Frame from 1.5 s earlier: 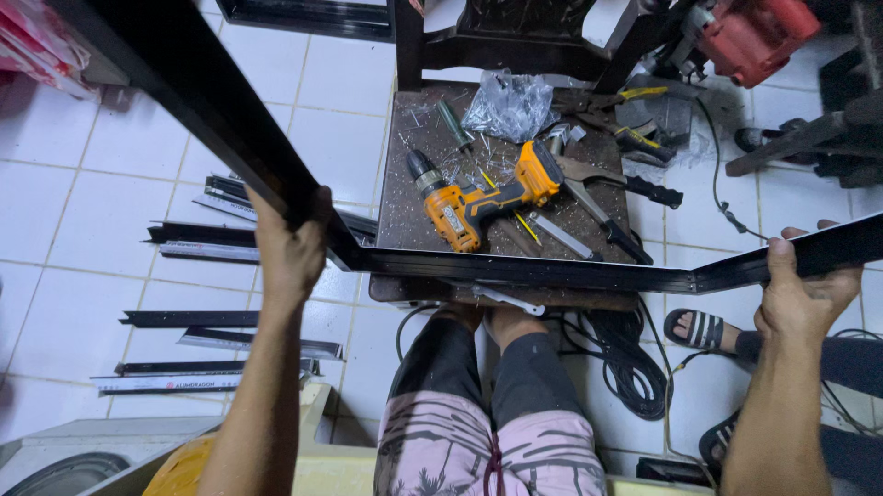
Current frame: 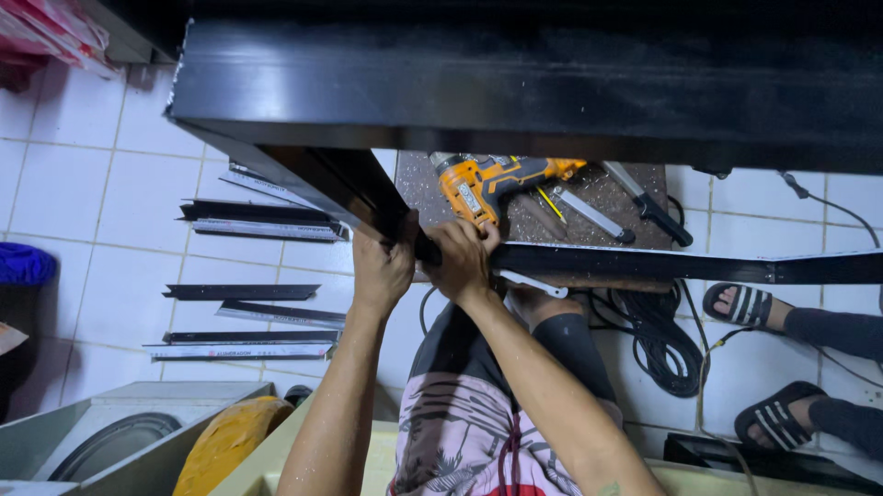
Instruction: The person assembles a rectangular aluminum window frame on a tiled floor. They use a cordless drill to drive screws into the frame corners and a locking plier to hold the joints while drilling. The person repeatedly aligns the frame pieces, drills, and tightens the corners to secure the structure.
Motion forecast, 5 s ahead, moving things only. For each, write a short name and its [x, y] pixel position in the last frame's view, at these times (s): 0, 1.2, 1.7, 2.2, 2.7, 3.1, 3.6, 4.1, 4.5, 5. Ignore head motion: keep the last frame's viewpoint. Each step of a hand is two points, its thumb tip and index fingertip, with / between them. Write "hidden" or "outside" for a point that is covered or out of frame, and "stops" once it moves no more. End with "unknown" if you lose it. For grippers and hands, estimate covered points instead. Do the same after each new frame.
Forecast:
black aluminum window frame: [607, 265] [589, 277] [598, 270] [599, 259] [598, 266] [601, 261] [555, 269] [552, 260] [498, 260] [628, 270]
orange cordless drill: [499, 179] [499, 179] [499, 179] [499, 179] [499, 179] [499, 179] [499, 179] [514, 184] [588, 261] [552, 293]
left hand: [416, 214]/[410, 232] [412, 209]/[380, 196] [411, 208]/[378, 198] [413, 202]/[384, 194] [417, 201]/[391, 198] [415, 204]/[390, 202] [411, 217]/[395, 207] [390, 217]/[392, 223] [388, 212]/[391, 221] [391, 211]/[396, 216]
right hand: [421, 261]/[424, 234] [422, 265]/[426, 237] [425, 263]/[426, 244] [432, 261]/[431, 243] [432, 265]/[430, 240] [431, 259]/[432, 240] [523, 204]/[498, 159] [513, 196]/[482, 146] [559, 290]/[555, 253] [528, 319]/[517, 302]

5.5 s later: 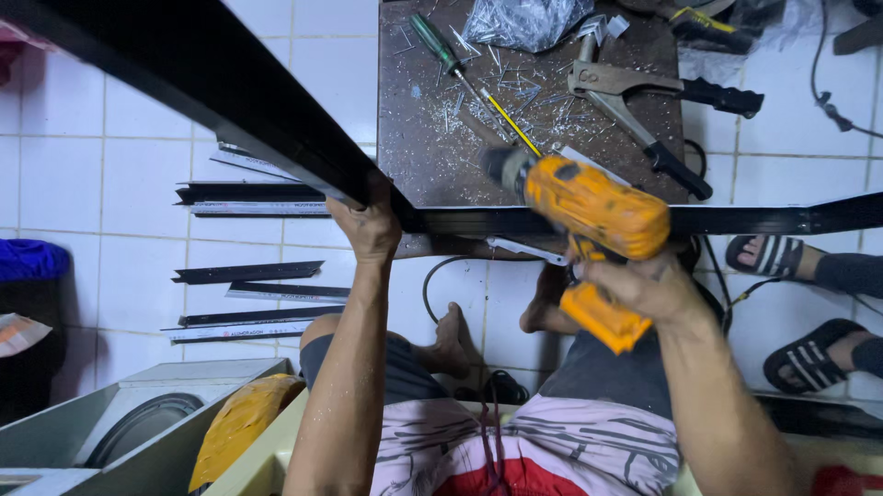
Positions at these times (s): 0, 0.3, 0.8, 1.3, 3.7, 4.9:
black aluminum window frame: [510, 222] [554, 234] [636, 234] [578, 224] [561, 217] [547, 240]
orange cordless drill: [596, 234] [543, 140] [522, 133] [517, 120] stops
left hand: [381, 178]/[384, 190] [380, 174]/[373, 192] [376, 174]/[361, 180] [381, 177]/[364, 166] [584, 229]/[603, 218] [350, 176]/[325, 146]
right hand: [575, 269]/[566, 230] [546, 164]/[530, 106] [511, 151]/[497, 104] [875, 210]/outside unknown

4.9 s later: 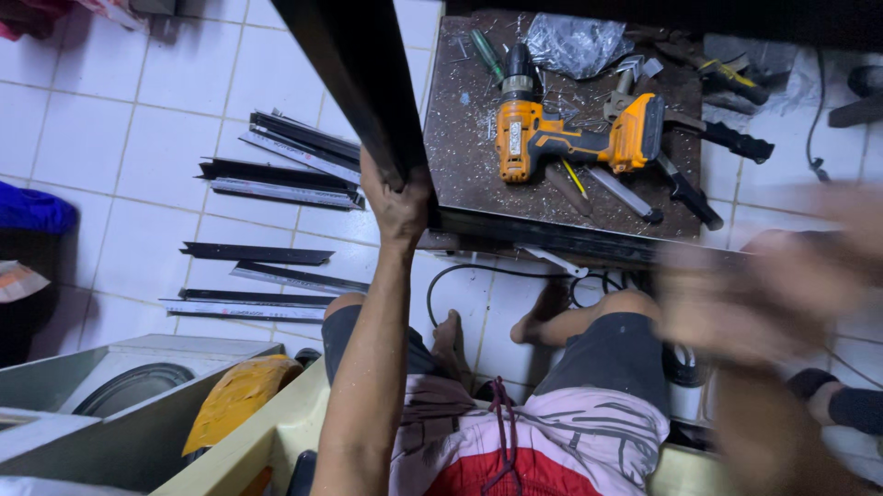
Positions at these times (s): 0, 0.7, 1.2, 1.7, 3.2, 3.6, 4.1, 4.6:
black aluminum window frame: [579, 241] [621, 229] [616, 240] [615, 237] [620, 242] [629, 246] [620, 237] [621, 244]
left hand: [421, 153]/[395, 128] [442, 171]/[419, 151] [465, 170]/[433, 154] [470, 168]/[435, 154] [459, 170]/[435, 139] [460, 170]/[434, 140] [458, 163]/[426, 136] [454, 168]/[426, 136]
right hand: [685, 256]/[759, 219] [455, 228]/[455, 201] [519, 253]/[528, 237] [529, 256]/[525, 245] [459, 226]/[456, 194] [462, 229]/[458, 200] [459, 219]/[456, 198] [460, 217]/[458, 194]

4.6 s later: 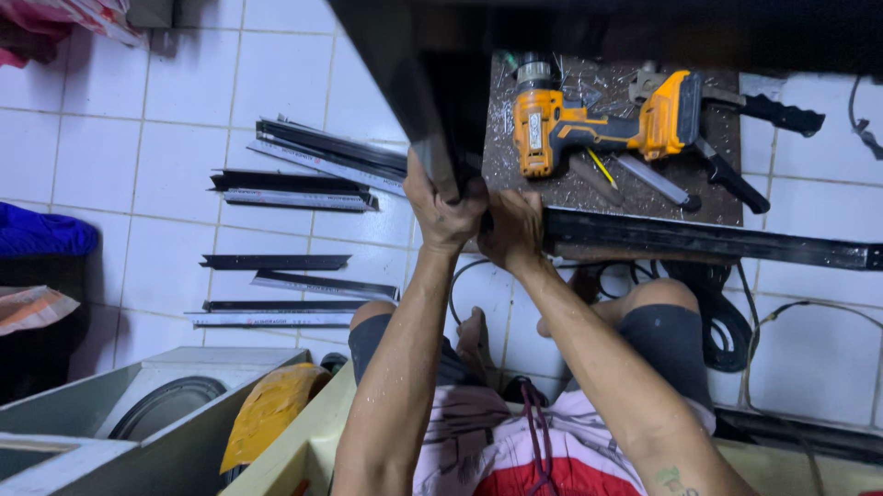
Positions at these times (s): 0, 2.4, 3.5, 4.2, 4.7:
black aluminum window frame: [669, 238] [616, 226] [653, 233] [658, 225] [661, 228]
right hand: [482, 217]/[478, 194] [472, 227]/[474, 195] [486, 231]/[477, 188] [468, 207]/[468, 185] [468, 204]/[468, 182]

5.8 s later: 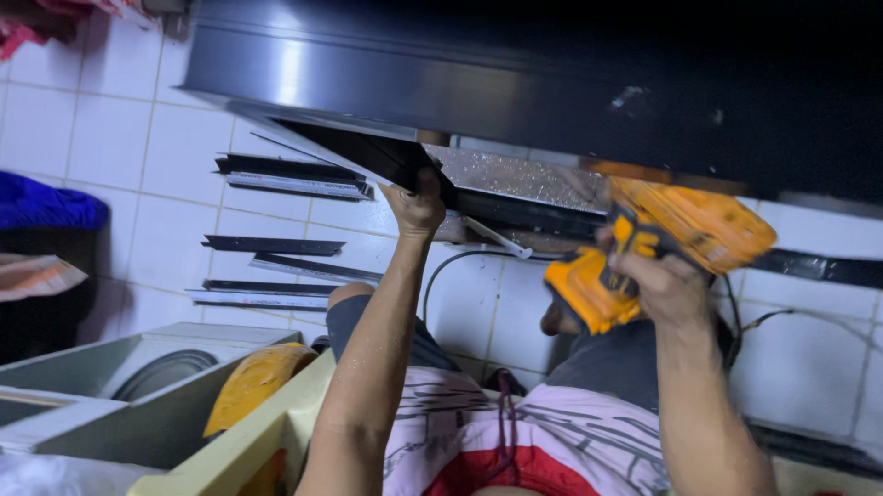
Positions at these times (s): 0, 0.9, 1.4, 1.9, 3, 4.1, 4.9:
black aluminum window frame: [552, 220] [490, 128] [483, 149] [475, 191] [496, 144] [449, 198] [474, 173]
orange cordless drill: [646, 245] [570, 281] [550, 304] [538, 322] [552, 300] [538, 343] [532, 331]
left hand: [433, 165]/[434, 171] [423, 166]/[412, 150] [426, 167]/[416, 152] [438, 195]/[436, 182] [427, 231]/[431, 220] [390, 198]/[391, 188] [415, 196]/[415, 184]
right hand: [615, 249]/[612, 216] [533, 276]/[528, 255] [527, 276]/[521, 263] [552, 262]/[551, 264] [528, 293]/[521, 278] [577, 259]/[571, 255] [528, 281]/[527, 281]

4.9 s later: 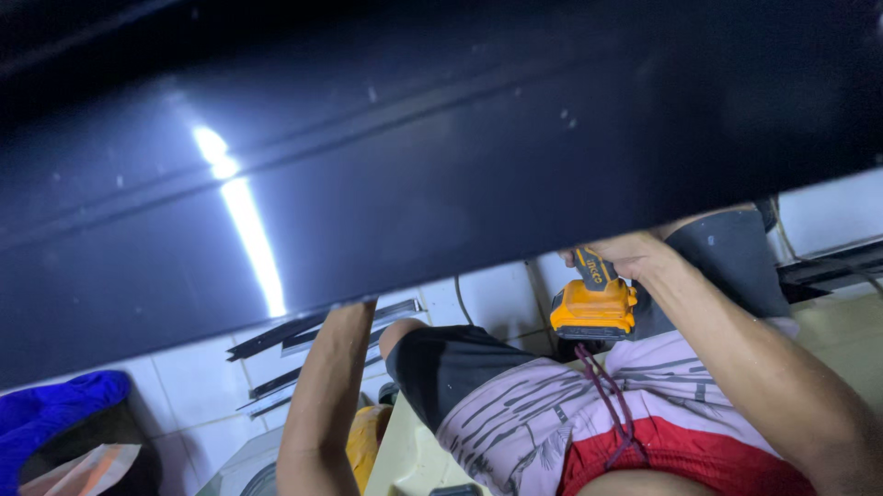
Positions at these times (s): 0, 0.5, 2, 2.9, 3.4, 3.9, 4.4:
black aluminum window frame: [455, 165] [477, 178] hidden hidden hidden hidden hidden
orange cordless drill: [593, 292] [592, 296] [601, 309] [593, 271] [597, 283] [595, 284] [596, 296]
right hand: [555, 245]/[554, 245] [558, 245]/[557, 241] [618, 213]/[590, 224] [557, 244]/[554, 238] [562, 243]/[561, 239] [562, 242]/[561, 235] [580, 223]/[578, 217]

